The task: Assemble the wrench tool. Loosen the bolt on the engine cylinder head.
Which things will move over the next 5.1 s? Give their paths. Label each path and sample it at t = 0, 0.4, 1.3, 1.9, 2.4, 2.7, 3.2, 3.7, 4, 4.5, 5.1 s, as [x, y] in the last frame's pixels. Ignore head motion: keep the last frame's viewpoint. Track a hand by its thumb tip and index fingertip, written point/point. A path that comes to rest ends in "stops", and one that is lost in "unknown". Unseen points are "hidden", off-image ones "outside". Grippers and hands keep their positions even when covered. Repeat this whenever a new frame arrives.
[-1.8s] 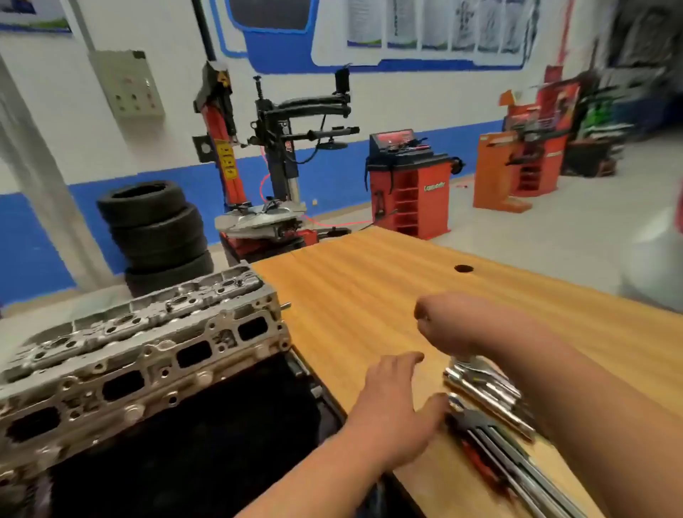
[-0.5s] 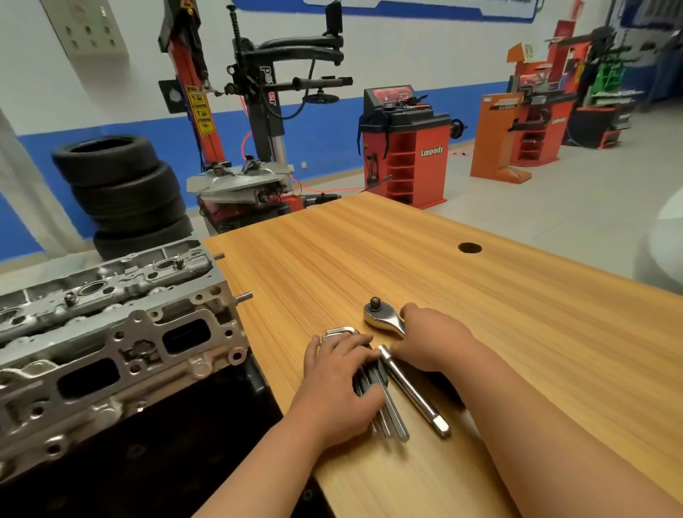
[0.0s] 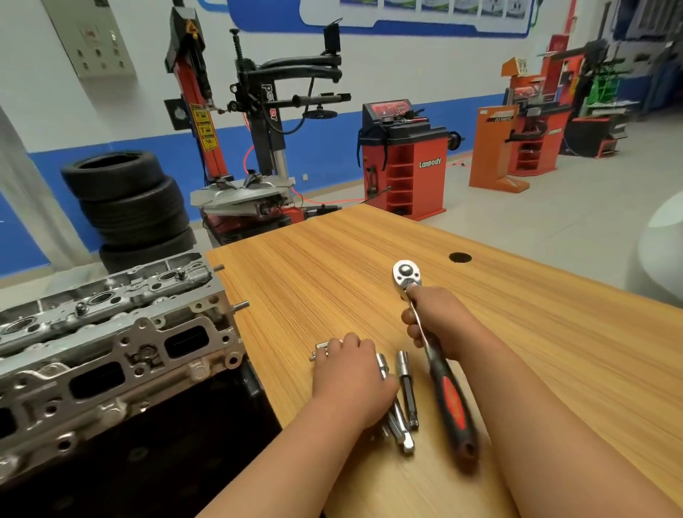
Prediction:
ratchet wrench with red and black handle: [435, 361] [451, 346] [405, 421] outside hidden hidden hidden hidden hidden outside outside
chrome extension bar: [394, 404] [397, 375] [266, 370] outside hidden hidden hidden hidden hidden hidden hidden
black bit socket with chrome base: [408, 390] [408, 390] [408, 390] [408, 390] [408, 390] [408, 390] [454, 495] [63, 503] outside outside outside
left hand: [392, 367]/[368, 351] [394, 338]/[387, 352] [281, 356]/[292, 362] [205, 457]/[232, 492] outside [495, 395]/[459, 354] [519, 512]/outside outside outside outside outside
right hand: [407, 288]/[398, 303] [408, 257]/[388, 277] [321, 302]/[330, 361] [265, 394]/[302, 484] outside [551, 268]/[518, 358] [632, 245]/[588, 346] [263, 374]/outside outside/[34, 382] outside outside

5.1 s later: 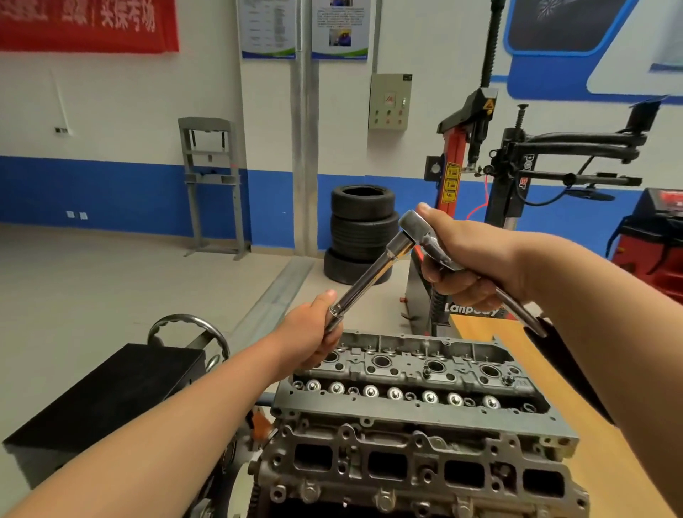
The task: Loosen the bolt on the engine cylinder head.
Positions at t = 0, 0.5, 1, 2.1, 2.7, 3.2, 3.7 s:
ratchet wrench with red and black handle: [512, 307] [430, 258] [324, 241] [351, 239] [382, 236] [384, 230] [383, 241]
chrome extension bar: [370, 277] [339, 275] [309, 275] [303, 269] [309, 272] [314, 267] [306, 277]
black bit socket with chrome base: [329, 324] [322, 352] [309, 333] [305, 331] [313, 333] [312, 328] [306, 321]
left hand: [335, 287]/[330, 337] [359, 292]/[348, 325] [329, 279]/[321, 301] [320, 270]/[317, 290] [324, 276]/[322, 292] [330, 273]/[324, 289] [329, 247]/[321, 260]
right hand: [410, 207]/[430, 277] [337, 213]/[381, 254] [326, 245]/[334, 251] [364, 255]/[370, 251] [395, 240]/[387, 242] [395, 237]/[397, 241] [405, 243]/[404, 241]

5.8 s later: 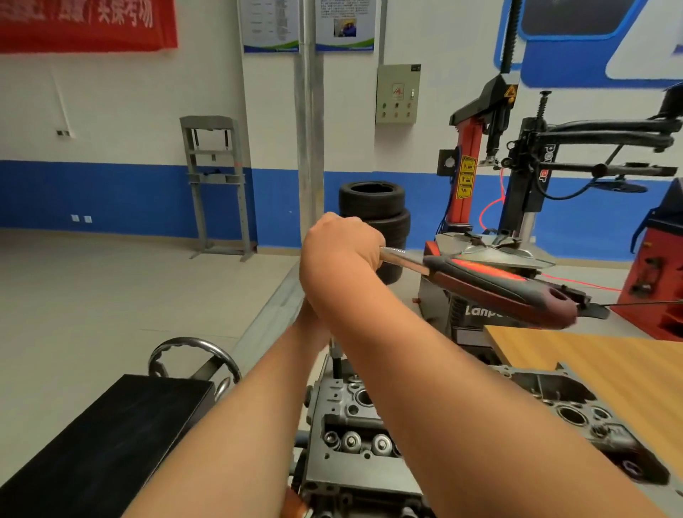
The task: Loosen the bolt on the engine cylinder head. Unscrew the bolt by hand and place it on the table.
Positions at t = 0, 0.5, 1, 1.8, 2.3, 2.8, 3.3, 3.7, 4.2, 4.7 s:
ratchet wrench with red and black handle: [438, 269] [349, 208] [429, 232] [455, 250] [410, 241] [463, 287] [466, 253] [572, 391] hidden hidden
chrome extension bar: [334, 333] [333, 313] [331, 292] [345, 296] [347, 295] [363, 302] [349, 297] [336, 293] [346, 299] [333, 300]
left hand: [328, 297]/[330, 295] [320, 300]/[332, 306] [334, 299]/[317, 280] [361, 292]/[359, 309] [360, 292]/[340, 312] [381, 297]/[366, 324] [368, 292]/[354, 319] [343, 306]/[350, 307] [356, 316]/[355, 315] [353, 313]/[349, 323]
right hand: [331, 247]/[338, 246] [260, 231]/[286, 263] [294, 244]/[324, 234] [317, 265]/[337, 238] [337, 249]/[361, 256] [377, 241]/[379, 272] [370, 222]/[377, 250] [413, 368]/[428, 380] [396, 386]/[395, 360] [356, 312]/[375, 296]

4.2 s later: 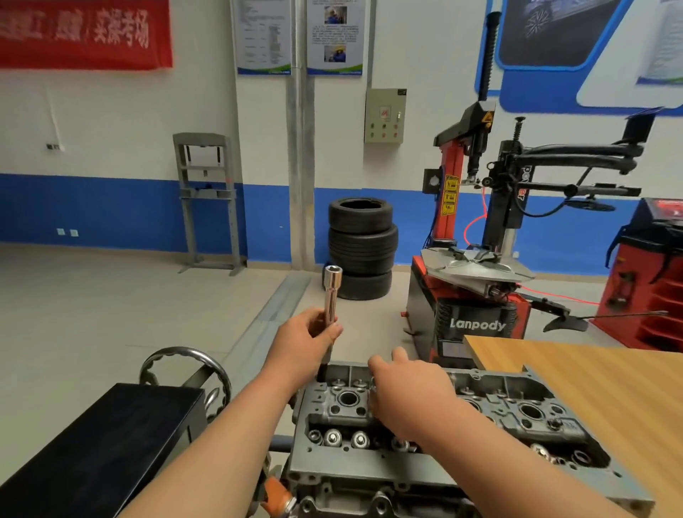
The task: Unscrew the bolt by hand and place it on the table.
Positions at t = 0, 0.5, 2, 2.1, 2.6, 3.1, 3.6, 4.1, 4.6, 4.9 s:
chrome extension bar: [330, 308] [319, 308] [344, 318] [334, 316] [324, 303] [318, 303] [330, 302] [327, 301] stops
black bit socket with chrome base: [322, 368] hidden [323, 364] [317, 363] [314, 355] [312, 356] [323, 350] [322, 352] stops
left hand: [339, 323]/[338, 322] [336, 320]/[333, 330] [333, 362]/[342, 352] [326, 362]/[337, 362] [327, 352]/[335, 347] [325, 355]/[332, 337] [331, 355]/[331, 347] [329, 353]/[330, 341] [324, 352]/[329, 339] [326, 354]/[325, 347]
right hand: [375, 386]/[375, 363] [339, 318]/[357, 305] [317, 313]/[310, 321] [311, 318]/[315, 320] [316, 316]/[308, 324] [311, 321]/[310, 320] [324, 321]/[323, 322] [322, 317]/[316, 322] [321, 321]/[311, 325] [315, 319]/[314, 327]

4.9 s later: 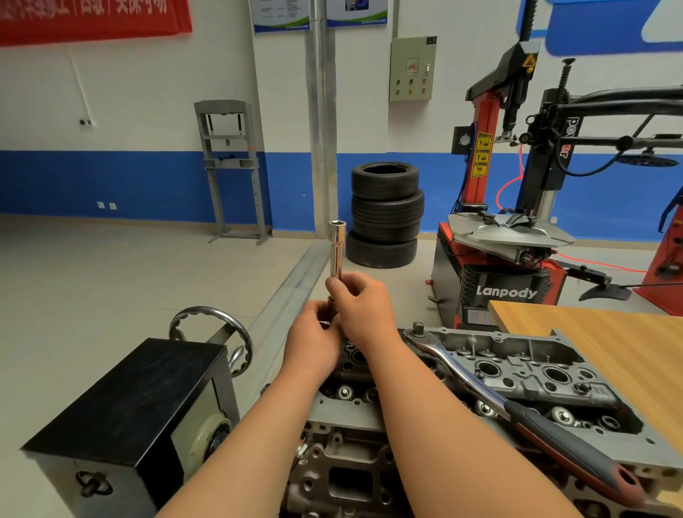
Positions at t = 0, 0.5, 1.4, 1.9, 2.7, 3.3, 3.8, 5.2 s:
chrome extension bar: [336, 263] [338, 264] [329, 265] [337, 261] [336, 262] [336, 260] [325, 262] [383, 254]
black bit socket with chrome base: [331, 312] [330, 314] [327, 314] [332, 310] [329, 316] [334, 318] [331, 314] [355, 326]
left hand: [339, 314]/[339, 307] [340, 315]/[345, 302] [337, 317]/[341, 310] [340, 314]/[344, 303] [335, 321]/[339, 311] [338, 324]/[338, 320] [339, 320]/[340, 316] [341, 334]/[330, 347]
right hand: [327, 279]/[326, 287] [325, 278]/[320, 284] [320, 281]/[323, 288] [333, 274]/[324, 282] [324, 279]/[334, 280] [331, 278]/[330, 284] [332, 280]/[323, 292] [377, 266]/[364, 268]

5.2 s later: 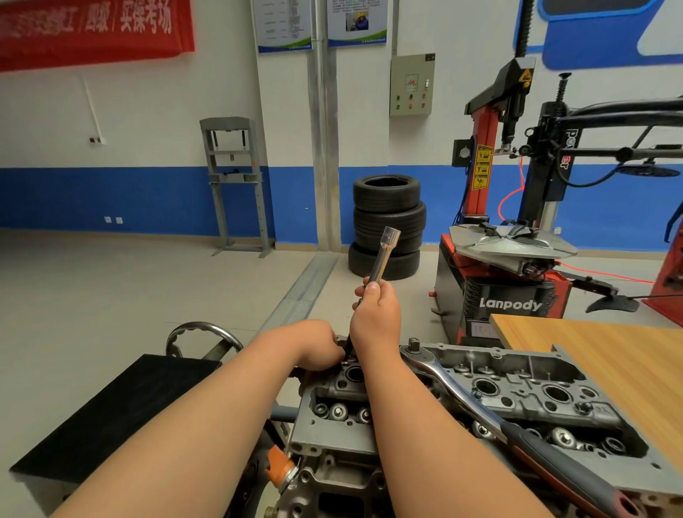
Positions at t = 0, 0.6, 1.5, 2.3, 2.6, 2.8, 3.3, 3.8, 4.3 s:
chrome extension bar: [378, 269] [384, 267] [363, 275] [338, 279] [333, 282] [334, 283] [320, 277] [345, 278] [344, 279]
black bit socket with chrome base: [350, 342] [348, 342] [341, 345] [334, 334] [332, 330] [333, 332] [327, 329] [336, 333] [336, 332]
left hand: [337, 350]/[325, 363] [329, 344]/[326, 360] [322, 341]/[338, 341] [331, 342]/[341, 333] [338, 339]/[338, 341] [340, 340]/[334, 341] [341, 339]/[328, 340] [351, 351]/[346, 342] [351, 349]/[345, 346]
right hand: [372, 281]/[359, 283] [377, 281]/[364, 279] [352, 283]/[341, 293] [324, 290]/[330, 308] [317, 262]/[314, 273] [312, 258]/[320, 280] [305, 291]/[325, 295] [333, 290]/[333, 297] [334, 294]/[335, 301]

